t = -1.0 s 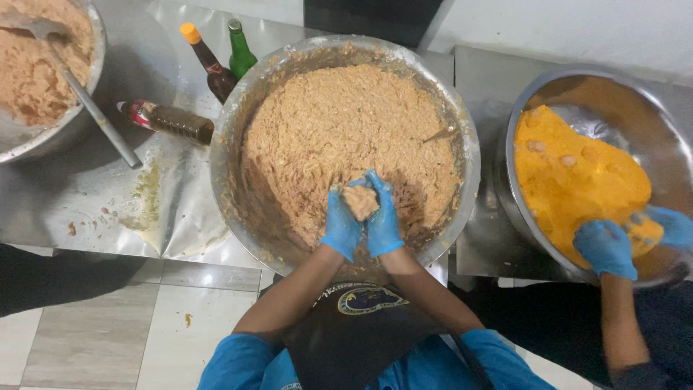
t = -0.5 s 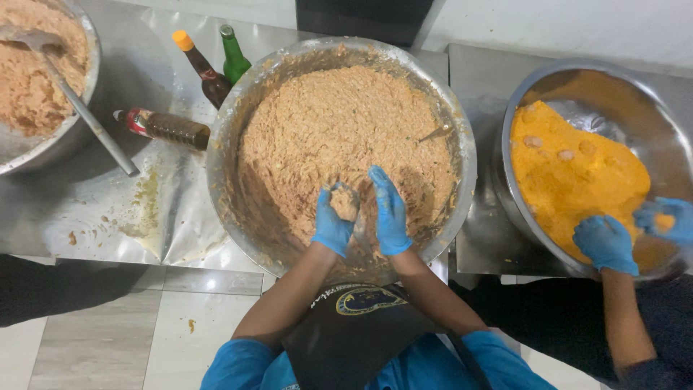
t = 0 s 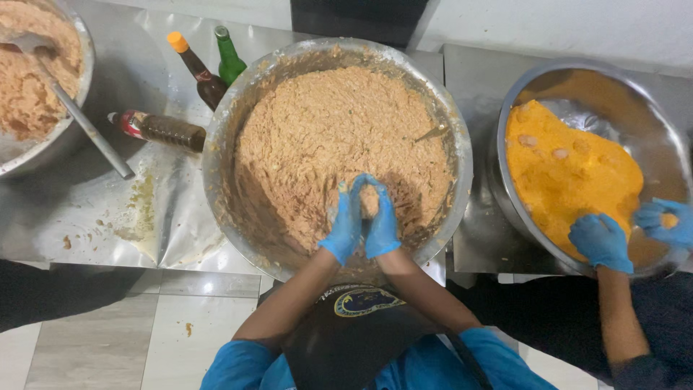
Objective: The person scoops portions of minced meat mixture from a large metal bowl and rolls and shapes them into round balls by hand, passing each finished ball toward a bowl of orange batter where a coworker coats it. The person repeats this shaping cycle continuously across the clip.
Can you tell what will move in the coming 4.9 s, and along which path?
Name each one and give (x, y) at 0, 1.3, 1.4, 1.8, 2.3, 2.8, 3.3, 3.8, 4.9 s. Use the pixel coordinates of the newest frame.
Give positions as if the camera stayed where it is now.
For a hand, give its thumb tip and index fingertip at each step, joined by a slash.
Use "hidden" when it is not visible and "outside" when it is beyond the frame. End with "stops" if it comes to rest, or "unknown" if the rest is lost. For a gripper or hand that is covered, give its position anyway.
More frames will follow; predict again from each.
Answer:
minced meat ball: (369, 200) (340, 202) (343, 204) (349, 200) (341, 204) (357, 202) (342, 204) (370, 203) (355, 197)
left hand: (342, 185)/(361, 175) (326, 185)/(344, 177) (326, 187)/(346, 178) (331, 188)/(356, 176) (322, 185)/(341, 178) (334, 184)/(357, 178) (325, 184)/(340, 178) (342, 185)/(359, 171) (335, 182)/(347, 170)
right hand: (380, 187)/(366, 176) (380, 190)/(373, 171) (356, 202)/(354, 180) (361, 198)/(353, 181) (391, 190)/(375, 174) (385, 186)/(373, 172) (378, 192)/(371, 173) (393, 176)/(368, 171) (388, 182)/(365, 172)

